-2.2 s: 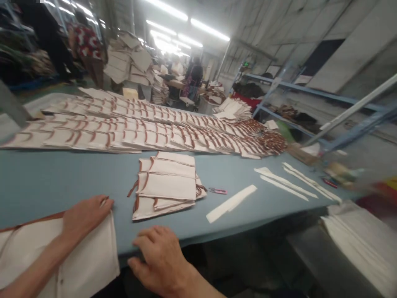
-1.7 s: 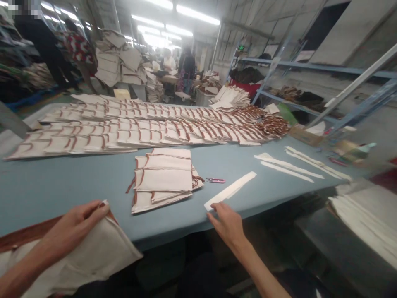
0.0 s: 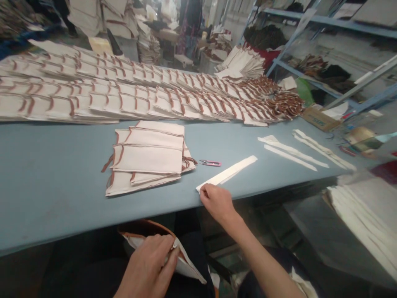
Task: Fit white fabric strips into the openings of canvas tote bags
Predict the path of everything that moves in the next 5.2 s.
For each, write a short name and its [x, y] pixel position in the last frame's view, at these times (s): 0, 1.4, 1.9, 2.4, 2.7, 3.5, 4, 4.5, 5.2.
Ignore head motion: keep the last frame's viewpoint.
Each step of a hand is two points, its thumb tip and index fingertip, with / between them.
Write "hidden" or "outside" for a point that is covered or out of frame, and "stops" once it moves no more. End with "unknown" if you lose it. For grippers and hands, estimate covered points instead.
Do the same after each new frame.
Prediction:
cream canvas tote bag with brown lining: [177, 258] [182, 239] [182, 239] [182, 239] [182, 239] [167, 295] outside outside [150, 297]
white fabric strip: [227, 173] [221, 173] [238, 162] [277, 142] [230, 168] [170, 248] [102, 277] [125, 277] [158, 239]
left hand: [174, 246]/[174, 257] [196, 206]/[200, 191] [195, 205]/[200, 191] [195, 204]/[200, 190] [198, 218]/[203, 213] [138, 292]/[153, 250] outside/[88, 284] [118, 283]/[127, 277] [53, 284]/[91, 295]
right hand: [205, 191]/[202, 195] [246, 148]/[242, 151] [271, 138]/[267, 140] [301, 112]/[291, 115] [242, 133]/[252, 148] [127, 205]/[151, 213] [172, 237]/[184, 248] [113, 294]/outside [146, 243]/[149, 263]

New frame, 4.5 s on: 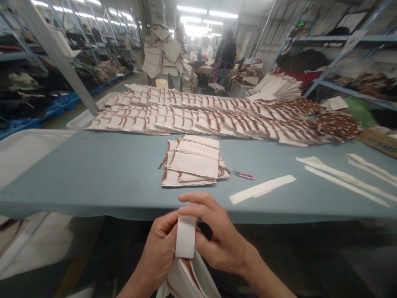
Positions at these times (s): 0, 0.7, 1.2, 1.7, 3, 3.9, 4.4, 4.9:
cream canvas tote bag with brown lining: [189, 280] [187, 277] [174, 297] [185, 284] [181, 264] [180, 258] [178, 256] [174, 263]
white fabric strip: [186, 234] [199, 222] [184, 256] [190, 242] [178, 240] [192, 228] [188, 230] [172, 242]
left hand: [196, 223]/[194, 229] [156, 217]/[166, 238] [141, 268]/outside [165, 243]/[155, 269] [169, 214]/[169, 243] [182, 213]/[169, 239] [174, 211]/[177, 238] [166, 242]/[171, 254]
right hand: [194, 228]/[178, 216] [203, 213]/[201, 233] [188, 251]/[186, 272] [191, 241]/[196, 255] [181, 234]/[190, 254] [190, 220]/[196, 234] [185, 220]/[193, 235] [169, 232]/[180, 246]

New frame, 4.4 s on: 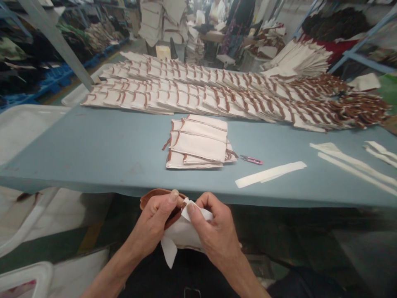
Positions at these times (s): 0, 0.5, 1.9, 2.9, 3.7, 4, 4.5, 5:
cream canvas tote bag with brown lining: [182, 232] [170, 239] [174, 268] [167, 280] [167, 280] [169, 273] [184, 268] [191, 271]
white fabric strip: [195, 213] [179, 224] [197, 283] [196, 282] [186, 284] [188, 280] [203, 272] [208, 278]
left hand: [180, 194]/[183, 220] [172, 224]/[178, 235] [168, 243]/[172, 249] [176, 247]/[169, 249] [168, 244]/[166, 248] [164, 237]/[171, 245] [179, 234]/[192, 241] [184, 237]/[197, 243]
right hand: [192, 204]/[200, 218] [175, 215]/[186, 227] [181, 253]/[194, 253] [179, 257]/[185, 251] [178, 244]/[192, 253] [185, 244]/[186, 252] [196, 232]/[195, 246] [204, 245]/[204, 254]

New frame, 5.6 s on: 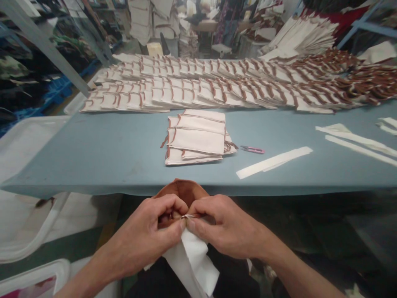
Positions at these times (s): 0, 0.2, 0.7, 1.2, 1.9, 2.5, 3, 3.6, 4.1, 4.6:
cream canvas tote bag with brown lining: [183, 247] [180, 246] [177, 250] [180, 248] [176, 262] [172, 262] [188, 244] [179, 250] [152, 264] [136, 283]
white fabric strip: [197, 255] [196, 251] [195, 254] [198, 259] [194, 279] [187, 271] [194, 272] [182, 281] [174, 252] [164, 279]
left hand: [182, 224]/[184, 229] [181, 218]/[182, 230] [175, 220]/[179, 234] [173, 234]/[195, 225] [176, 231]/[164, 254] [178, 221]/[169, 249] [189, 223]/[168, 242] [191, 250]/[166, 256] [163, 224]/[142, 237] [160, 224]/[142, 232]
right hand: [191, 224]/[203, 234] [189, 221]/[198, 229] [190, 223]/[188, 231] [196, 228]/[192, 230] [198, 242]/[193, 250] [191, 230]/[192, 243] [195, 217]/[211, 242] [192, 245]/[198, 255] [167, 211]/[176, 219] [139, 229]/[180, 222]

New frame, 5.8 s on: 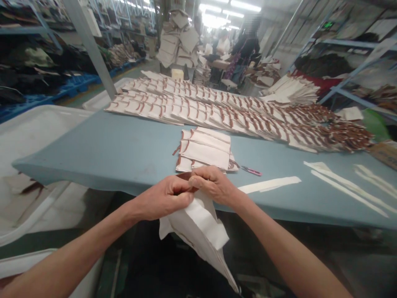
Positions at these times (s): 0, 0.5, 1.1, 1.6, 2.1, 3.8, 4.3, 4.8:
cream canvas tote bag with brown lining: [194, 230] [184, 204] [187, 194] [184, 191] [189, 194] [221, 245] [225, 243] [221, 240]
white fabric strip: [208, 222] [199, 177] [201, 194] [143, 285] [237, 192] hidden [228, 173] [229, 177]
left hand: [196, 198]/[179, 202] [200, 168]/[186, 181] [194, 154]/[189, 162] [195, 150]/[184, 161] [205, 183]/[188, 187] [193, 226]/[196, 234] [191, 217]/[192, 230] [189, 214]/[195, 224]
right hand: [185, 178]/[203, 188] [207, 184]/[209, 181] [196, 194]/[208, 207] [157, 263]/[171, 278] [239, 165]/[234, 178] unknown

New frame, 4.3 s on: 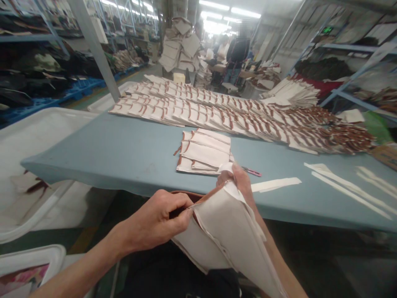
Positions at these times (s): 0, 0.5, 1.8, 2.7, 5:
cream canvas tote bag with brown lining: [222, 236] [217, 235] [200, 235] [210, 240] [13, 181]
white fabric strip: [226, 171] [227, 175] [195, 182] [211, 176] [187, 189]
left hand: [190, 212]/[191, 225] [188, 209]/[193, 219] [193, 211]/[205, 210] [201, 193]/[211, 208] [83, 198]/[83, 197]
right hand: [234, 162]/[230, 183] [234, 168]/[231, 185] [194, 176]/[196, 194] [209, 178]/[215, 192] [191, 179]/[195, 200]

